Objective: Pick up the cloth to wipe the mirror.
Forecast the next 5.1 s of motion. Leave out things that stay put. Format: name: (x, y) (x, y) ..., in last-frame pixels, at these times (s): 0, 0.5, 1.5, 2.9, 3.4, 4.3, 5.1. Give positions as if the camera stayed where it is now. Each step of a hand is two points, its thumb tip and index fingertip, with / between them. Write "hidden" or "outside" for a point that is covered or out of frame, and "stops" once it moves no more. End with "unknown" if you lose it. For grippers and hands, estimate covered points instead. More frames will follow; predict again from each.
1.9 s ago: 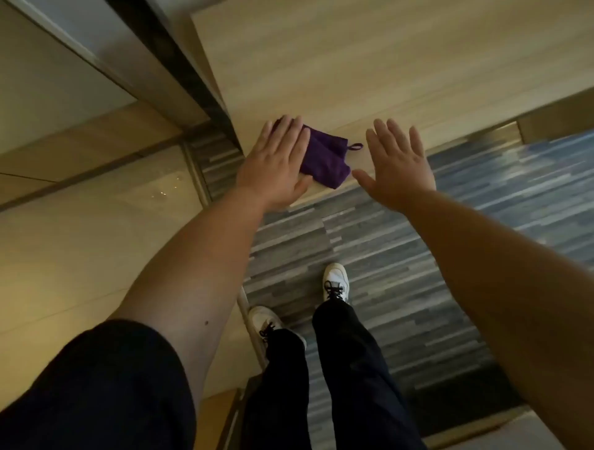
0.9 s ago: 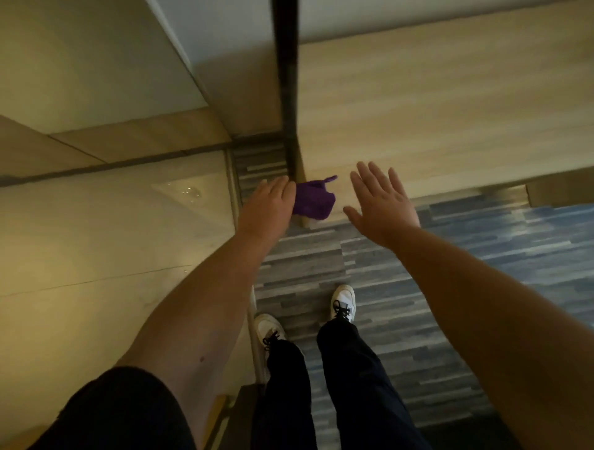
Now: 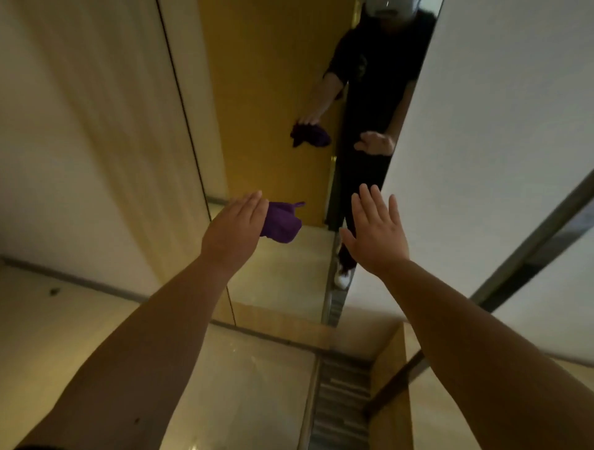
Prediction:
purple cloth: (275, 222) outside outside outside outside (248, 23) outside
left hand: (249, 226)/(257, 201) outside outside outside outside (242, 22)/(256, 8) outside
right hand: (342, 224)/(357, 190) outside outside outside outside outside outside

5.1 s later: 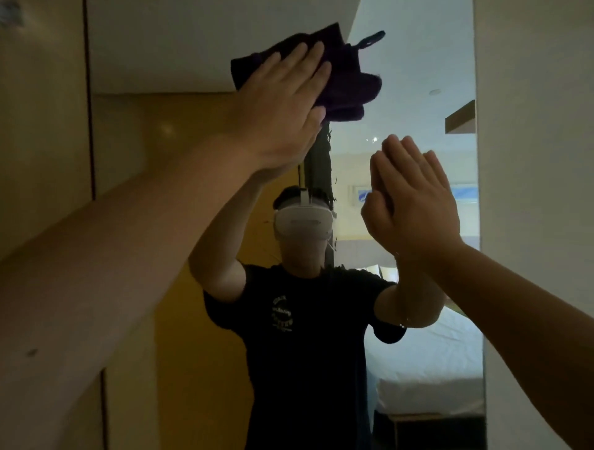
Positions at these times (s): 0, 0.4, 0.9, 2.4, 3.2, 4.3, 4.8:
purple cloth: (311, 81) (316, 233) (338, 268) (409, 90) (466, 385) (171, 314) (178, 390)
left hand: (317, 102)/(319, 61) (331, 265)/(330, 220) (325, 262)/(337, 245) (402, 101)/(413, 63) (462, 403)/(487, 370) (169, 321)/(169, 297) (192, 406)/(196, 373)
right hand: (374, 189)/(379, 153) (393, 193)/(391, 162) (413, 219)/(413, 186) (488, 174)/(505, 139) (499, 188)/(504, 158) (270, 373)/(277, 327) (256, 374)/(266, 331)

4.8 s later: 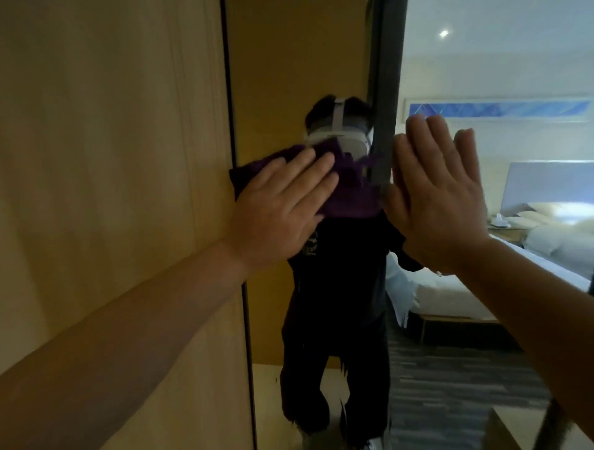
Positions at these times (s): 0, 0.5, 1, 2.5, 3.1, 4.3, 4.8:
purple cloth: (311, 186) (304, 341) (399, 94) (477, 209) (457, 331) (500, 352) outside
left hand: (323, 203)/(331, 168) (304, 342)/(321, 329) (415, 120)/(423, 74) (469, 222)/(491, 198) (459, 330)/(468, 321) (507, 358)/(523, 343) outside
right hand: (392, 176)/(407, 130) (404, 175)/(412, 132) (511, 180)/(525, 137) (539, 197)/(564, 159) (573, 200)/(578, 162) outside outside

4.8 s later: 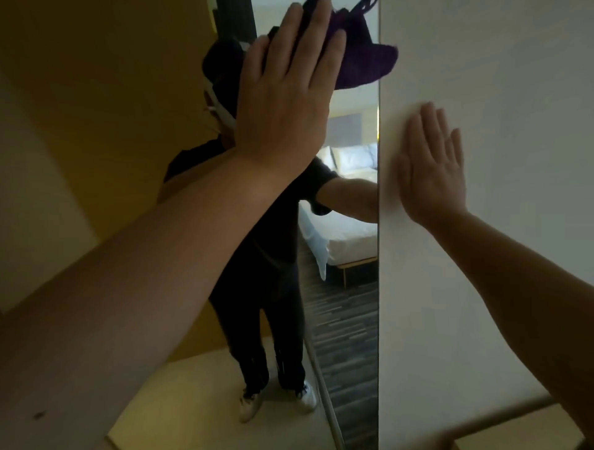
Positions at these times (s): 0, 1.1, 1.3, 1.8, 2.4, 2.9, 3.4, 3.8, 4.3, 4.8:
purple cloth: (329, 56) (334, 295) (293, 309) (149, 388) (145, 413) (121, 338) (188, 448) (183, 433) (212, 390) (246, 437)
left hand: (318, 76)/(326, 32) (339, 295)/(348, 283) (293, 310)/(302, 294) (146, 393)/(158, 372) (163, 393)/(145, 413) (128, 348)/(119, 322) (195, 449)/(198, 440) (180, 430)/(181, 425) (221, 398)/(222, 380) (238, 437)/(249, 425)
right hand: (404, 149)/(422, 111) (402, 191)/(411, 158) (362, 223)/(366, 185) (217, 363)/(215, 324) (217, 383)/(218, 351) (219, 382)/(219, 353) (217, 385)/(218, 354) (251, 375)/(254, 348) (269, 369)/(275, 336) (295, 371)/(301, 337)

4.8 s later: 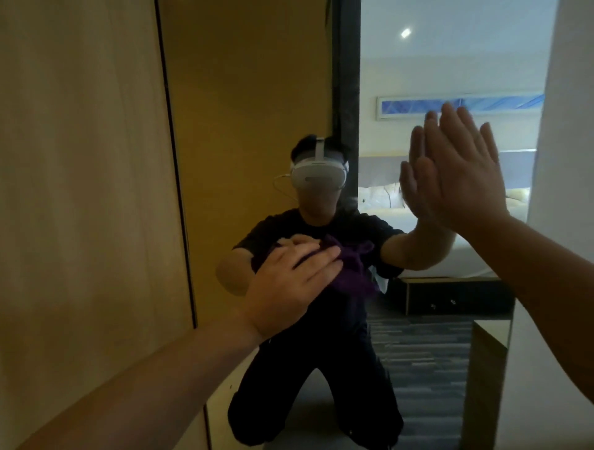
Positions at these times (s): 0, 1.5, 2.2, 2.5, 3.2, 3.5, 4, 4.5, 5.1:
purple cloth: (329, 269) (429, 45) (444, 310) (456, 129) (510, 274) (495, 306) (371, 356) (250, 325) (260, 306)
left hand: (319, 266)/(335, 254) (439, 54)/(443, 17) (445, 318)/(457, 306) (449, 140)/(468, 107) (514, 289)/(530, 267) (502, 318)/(520, 299) (369, 357)/(385, 341) (244, 330)/(255, 313) (269, 312)/(275, 295)
right hand: (421, 154)/(434, 114) (532, 151)/(551, 118) (536, 151)/(549, 119) (556, 163)/(581, 130) (556, 165)/(577, 132) (555, 166)/(579, 132) (426, 255)/(442, 214) (337, 328)/(342, 289) (334, 327)/(345, 288)

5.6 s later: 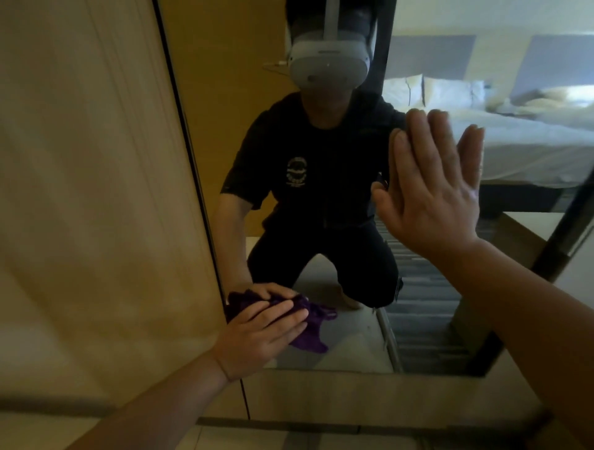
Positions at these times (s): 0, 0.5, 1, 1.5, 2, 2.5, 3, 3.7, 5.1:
purple cloth: (283, 323) (386, 129) (342, 326) (395, 211) (422, 262) (390, 366) outside (413, 359) (450, 368)
left hand: (286, 326)/(306, 312) (376, 140)/(395, 109) (346, 330)/(365, 316) (392, 218)/(414, 199) (427, 275)/(449, 258) (401, 377)/(417, 368) (585, 118)/outside (418, 376)/(437, 361) (443, 385)/(466, 371)
right hand: (379, 182)/(406, 127) (439, 181)/(472, 129) (462, 188)/(486, 143) (511, 181)/(531, 136) (541, 173)/(576, 125) (542, 174)/(570, 132) (587, 202)/outside (586, 205)/outside outside

